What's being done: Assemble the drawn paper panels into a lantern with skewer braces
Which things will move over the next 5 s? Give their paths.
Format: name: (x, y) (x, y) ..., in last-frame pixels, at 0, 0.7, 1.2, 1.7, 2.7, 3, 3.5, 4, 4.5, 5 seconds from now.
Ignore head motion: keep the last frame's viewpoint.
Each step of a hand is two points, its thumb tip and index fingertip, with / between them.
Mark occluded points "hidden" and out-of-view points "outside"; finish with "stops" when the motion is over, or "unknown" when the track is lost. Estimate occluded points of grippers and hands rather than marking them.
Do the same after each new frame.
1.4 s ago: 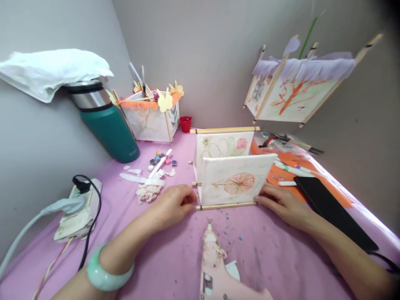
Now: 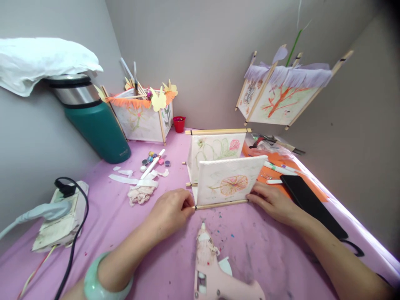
left hand: (191, 208)/(192, 208) (205, 204)/(206, 199) (205, 203)/(207, 199) (208, 205)/(210, 193) (207, 202)/(207, 198) (206, 202)/(206, 200) (205, 204)/(207, 193) (204, 202)/(207, 196) (207, 207)/(207, 194) (210, 207)/(205, 190)
right hand: (249, 195)/(244, 197) (249, 200)/(244, 196) (247, 199)/(241, 193) (246, 199)/(241, 187) (242, 197)/(238, 191) (242, 197)/(238, 192) (242, 199)/(238, 188) (243, 197)/(237, 188) (243, 201)/(237, 187) (246, 200)/(244, 185)

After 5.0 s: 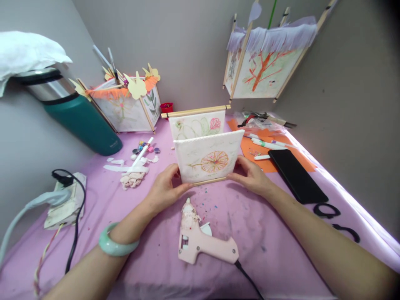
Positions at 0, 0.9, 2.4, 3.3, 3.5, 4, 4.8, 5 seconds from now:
pink hot glue gun: (199, 238) (199, 238) (199, 238) (213, 224) (219, 220) (227, 219) (228, 214) (227, 204)
long translucent glue stick: hidden hidden (271, 172) (270, 243) (310, 241) (288, 235) (280, 243) (309, 219)
left hand: (192, 184)/(189, 170) (190, 179)/(186, 173) (162, 221)/(176, 216) (203, 243)/(207, 226) (206, 230)/(217, 213) (216, 223)/(222, 204) (216, 223)/(228, 207) (197, 197)/(200, 177)
right hand: (227, 175)/(226, 163) (253, 149)/(242, 151) (262, 191)/(261, 196) (242, 231)/(232, 229) (264, 232)/(253, 227) (239, 226)/(234, 226) (222, 234)/(215, 213) (232, 224)/(219, 211)

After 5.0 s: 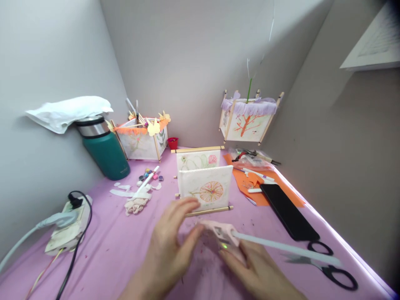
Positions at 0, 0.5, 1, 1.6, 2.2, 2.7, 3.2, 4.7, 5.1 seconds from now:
paper lantern with orange flower and green leaf drawings: (203, 182) (203, 183) (195, 180) (196, 181) (197, 183) (199, 183) stops
pink hot glue gun: (223, 237) (288, 165) (218, 178) (210, 179) (222, 181) (236, 181) (249, 180) (274, 180) (272, 179)
long translucent glue stick: (288, 248) (363, 159) (286, 154) (271, 154) (288, 157) (309, 160) (330, 163) (374, 169) (369, 170)
left hand: (197, 223)/(200, 205) (186, 176)/(187, 176) (184, 183)/(188, 185) (183, 184)/(188, 186) stops
right hand: (226, 253)/(214, 240) (266, 173)/(248, 177) (208, 180)/(208, 201) (201, 182)/(206, 205) (212, 183)/(218, 205) (223, 182)/(230, 205) (236, 182)/(244, 205) (259, 180)/(254, 194) (257, 182)/(263, 204)

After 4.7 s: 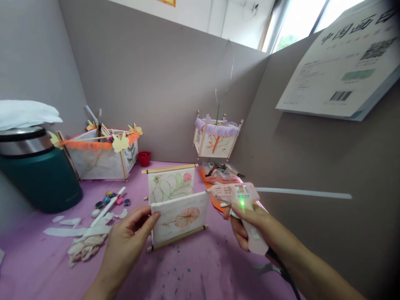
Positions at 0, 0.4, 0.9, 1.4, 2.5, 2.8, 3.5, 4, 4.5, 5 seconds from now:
pink hot glue gun: (242, 204) (242, 204) (245, 205) (248, 205) (198, 287) stops
long translucent glue stick: (304, 193) (302, 193) (308, 195) (313, 198) hidden hidden hidden hidden hidden hidden
left hand: (158, 216)/(158, 214) (158, 215)/(158, 213) (158, 215)/(158, 213) (159, 215)/(159, 211) (159, 220)/(160, 220) (158, 225)/(161, 226) (158, 229)/(162, 229) (159, 212)/(160, 210) (158, 209)/(156, 214) (158, 210)/(157, 221)
right hand: (231, 203)/(227, 216) (229, 205)/(235, 226) (231, 204)/(242, 229) (234, 203)/(247, 228) (213, 189)/(214, 194) (191, 200)/(196, 202) (195, 172)/(198, 177) (203, 159)/(196, 164) (211, 163)/(198, 164) (213, 163)/(197, 165)

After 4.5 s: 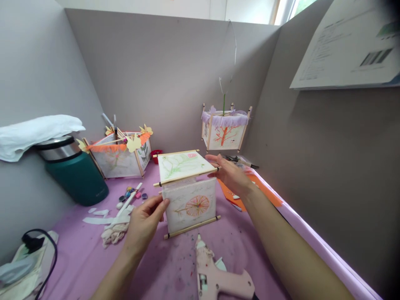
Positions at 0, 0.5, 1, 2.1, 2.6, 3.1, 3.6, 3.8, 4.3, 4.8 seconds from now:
paper lantern with orange flower and green leaf drawings: (188, 193) (188, 193) (188, 194) (188, 194) (189, 193) (191, 195) (192, 194) (192, 194) (194, 194) (196, 193)
left hand: (169, 201)/(168, 205) (169, 201)/(169, 211) (169, 200)/(168, 213) (167, 201)/(172, 204) (163, 199)/(163, 190) (160, 193)/(159, 182) (168, 193)/(168, 186) (182, 188)/(184, 183) (195, 185)/(195, 183) (197, 185)/(195, 184)
right hand: (217, 154)/(204, 157) (219, 154)/(203, 158) (219, 155)/(203, 160) (220, 157)/(204, 163) (222, 158)/(210, 164) (223, 173)/(216, 171) (214, 191)/(216, 195) stops

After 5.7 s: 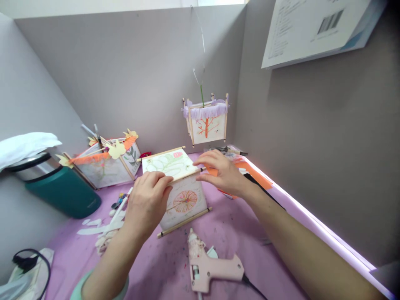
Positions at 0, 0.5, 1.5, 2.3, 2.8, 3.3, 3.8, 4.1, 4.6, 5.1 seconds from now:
paper lantern with orange flower and green leaf drawings: (176, 190) (174, 190) (173, 190) (174, 190) (176, 191) (174, 176) (180, 182) (176, 183) (176, 179) (177, 182)
left hand: (169, 185)/(172, 180) (148, 196)/(149, 182) (150, 198)/(150, 186) (165, 188)/(166, 179) (170, 183)/(172, 181) (139, 194)/(140, 187) (149, 200)/(145, 191) (144, 192)/(144, 178) (152, 198)/(150, 192) (151, 192)/(138, 179)
right hand: (197, 177)/(194, 166) (193, 175)/(186, 173) (190, 174)/(184, 174) (189, 182)/(184, 174) (212, 213)/(207, 208) (202, 164)/(201, 163) (204, 191)/(205, 193) (200, 183)/(205, 187) (157, 187)/(161, 190) (206, 149)/(199, 149)

